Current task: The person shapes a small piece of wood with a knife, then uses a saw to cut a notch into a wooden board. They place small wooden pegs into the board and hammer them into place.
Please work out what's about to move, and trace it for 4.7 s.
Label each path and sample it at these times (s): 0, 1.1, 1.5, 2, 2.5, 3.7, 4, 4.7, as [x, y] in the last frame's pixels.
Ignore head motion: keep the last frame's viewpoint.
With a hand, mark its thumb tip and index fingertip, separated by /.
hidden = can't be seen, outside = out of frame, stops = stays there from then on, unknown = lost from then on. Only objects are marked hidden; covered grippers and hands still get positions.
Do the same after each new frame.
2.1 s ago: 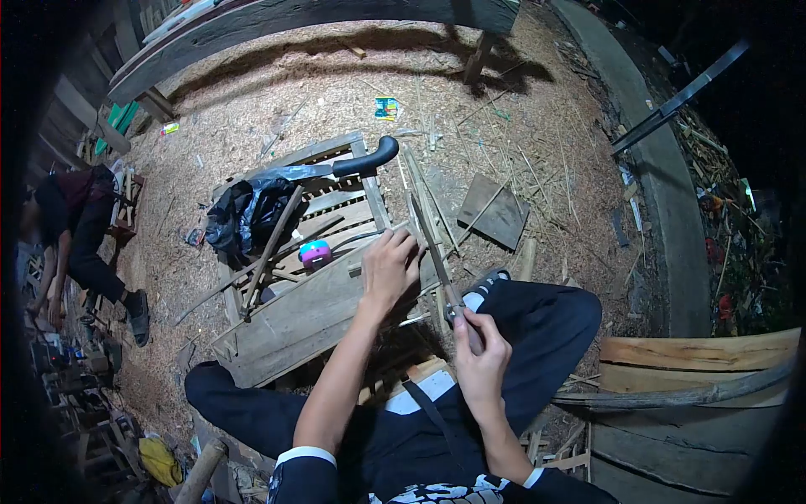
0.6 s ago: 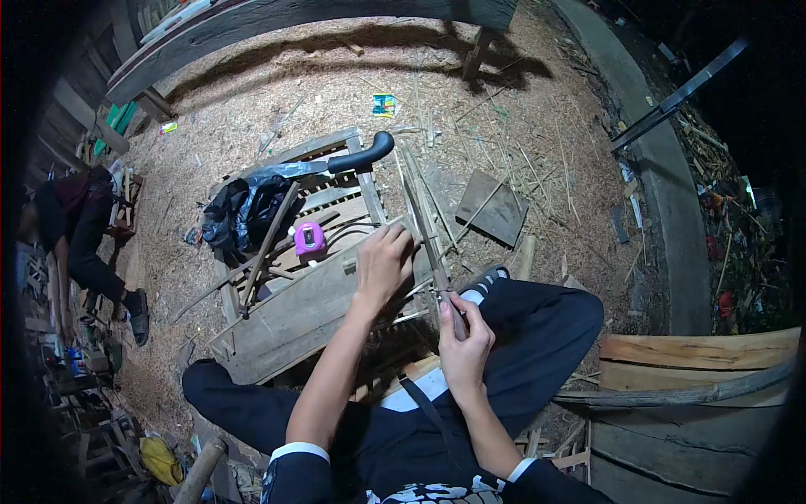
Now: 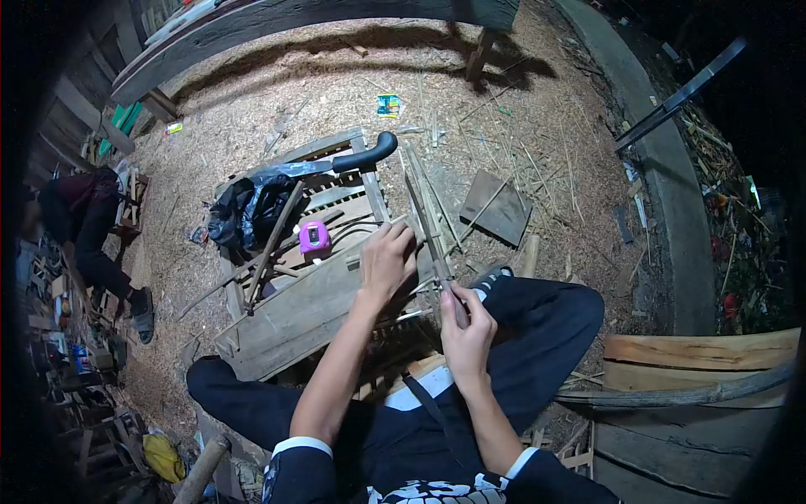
hand saw with brown handle: [436, 252] [435, 252] [441, 272] [438, 254] [321, 260] [285, 254] stops
thin wooden stick: [388, 252] [389, 252] [387, 253] [390, 257] [271, 285] [252, 332] [255, 325] [261, 333]
left hand: [414, 243]/[407, 240] [416, 241]/[409, 236] [420, 240]/[407, 236] [420, 245]/[411, 238] [280, 280]/[275, 272] [272, 319]/[264, 307] [277, 317]/[268, 303] [280, 329]/[269, 324]
right hand: [445, 294]/[451, 286] [447, 292]/[453, 281] [454, 306]/[460, 296] [449, 300]/[454, 292] [341, 304]/[344, 286] [286, 310]/[276, 297] [292, 304]/[283, 291] [297, 322]/[284, 315]

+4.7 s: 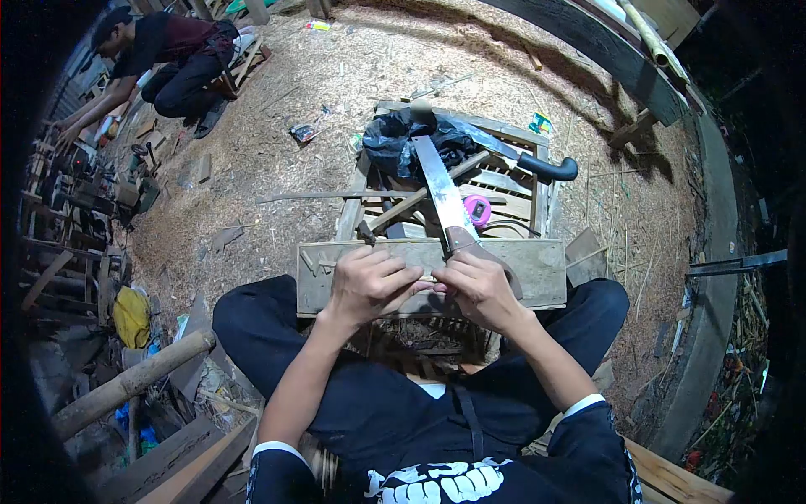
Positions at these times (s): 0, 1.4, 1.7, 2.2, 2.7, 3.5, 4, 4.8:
hand saw with brown handle: [450, 209] [450, 209] [451, 210] [467, 217] [557, 255] [578, 279] [575, 283] [573, 309]
thin wooden stick: [393, 273] [402, 279] [388, 261] [393, 256] [500, 257] [541, 261] stops
left hand: [419, 281]/[412, 270] [425, 282]/[421, 271] [417, 260]/[413, 251] [417, 254]/[420, 239] [516, 264]/[518, 254] [559, 268]/[566, 260] [563, 268]/[565, 261] [564, 262]/[561, 255]
right hand: [441, 284]/[436, 270] [443, 277]/[446, 272] [450, 275]/[462, 232] [478, 273]/[494, 241] [563, 321]/[574, 303] [572, 332]/[581, 318] [569, 335]/[578, 324] [567, 356]/[572, 351]

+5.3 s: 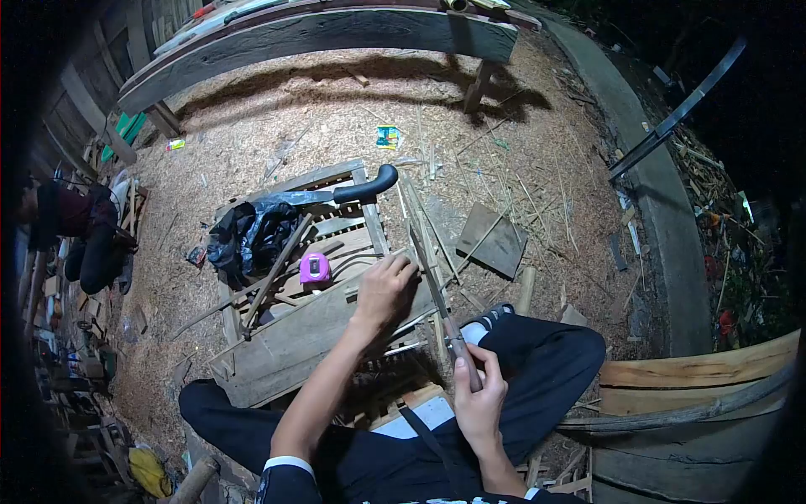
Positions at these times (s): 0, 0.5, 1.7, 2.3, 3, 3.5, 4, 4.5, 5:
hand saw with brown handle: [442, 310] [434, 290] [445, 313] [432, 271] [429, 276] [436, 297] [456, 328] [429, 274] [431, 285]
right hand: [459, 356]/[466, 346] [452, 340]/[459, 330] [467, 359]/[472, 348] [449, 312]/[455, 303] [436, 316]/[446, 307] [451, 340]/[456, 332] [473, 373]/[480, 359] [445, 313]/[448, 302] [443, 326]/[450, 318]

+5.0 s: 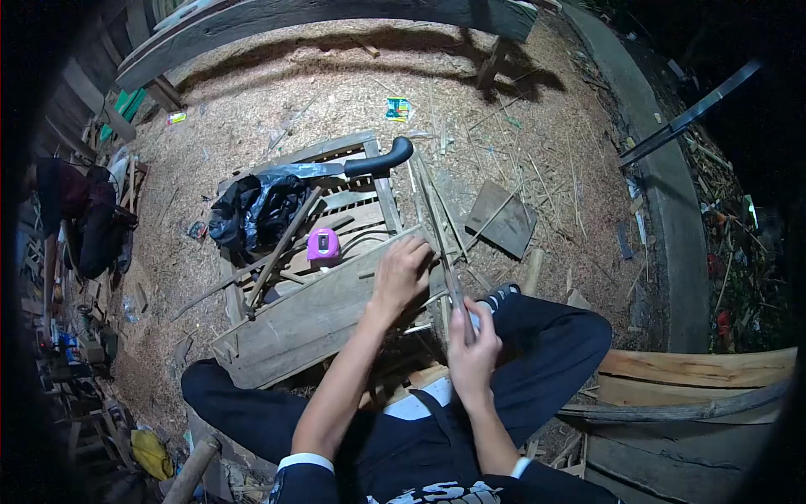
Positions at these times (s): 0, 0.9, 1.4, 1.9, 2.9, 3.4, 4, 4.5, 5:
hand saw with brown handle: [448, 267] [462, 295] [460, 286] [461, 288] [466, 291] [471, 300] [406, 293] [324, 227] [296, 229]
thin wooden stick: [399, 266] [401, 267] [401, 269] [404, 270] [405, 274] [407, 273] [330, 262] [267, 314] [263, 313]
left hand: [430, 258]/[425, 252] [432, 252]/[423, 249] [435, 258]/[426, 255] [438, 255]/[426, 252] [437, 256]/[429, 251] [437, 255]/[429, 252] [337, 255]/[337, 241] [285, 302]/[281, 291] [284, 309]/[280, 295]
right hand: [459, 310]/[465, 301] [483, 336]/[487, 325] [481, 331]/[484, 323] [483, 335]/[487, 326] [486, 332]/[490, 322] [493, 346]/[496, 335] [433, 350]/[442, 332] [334, 268]/[335, 251] [303, 300]/[291, 282]

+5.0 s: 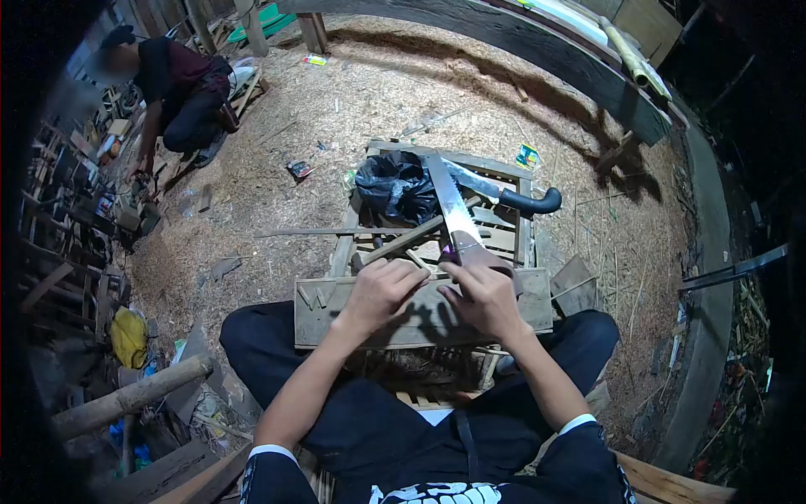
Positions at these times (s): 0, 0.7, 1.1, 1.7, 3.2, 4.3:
thin wooden stick: [395, 278] [409, 311] [415, 306] [409, 288] [418, 285] [407, 295]
left hand: [419, 285]/[423, 270] [425, 316]/[431, 306] [425, 317]/[438, 307] [421, 299]/[436, 284] [433, 286]/[438, 275] [430, 286]/[436, 273]
right hand: [444, 285]/[446, 265] [448, 325]/[443, 308] [452, 322]/[451, 312] [455, 296]/[450, 284] [450, 286]/[450, 275] [453, 281]/[447, 269]

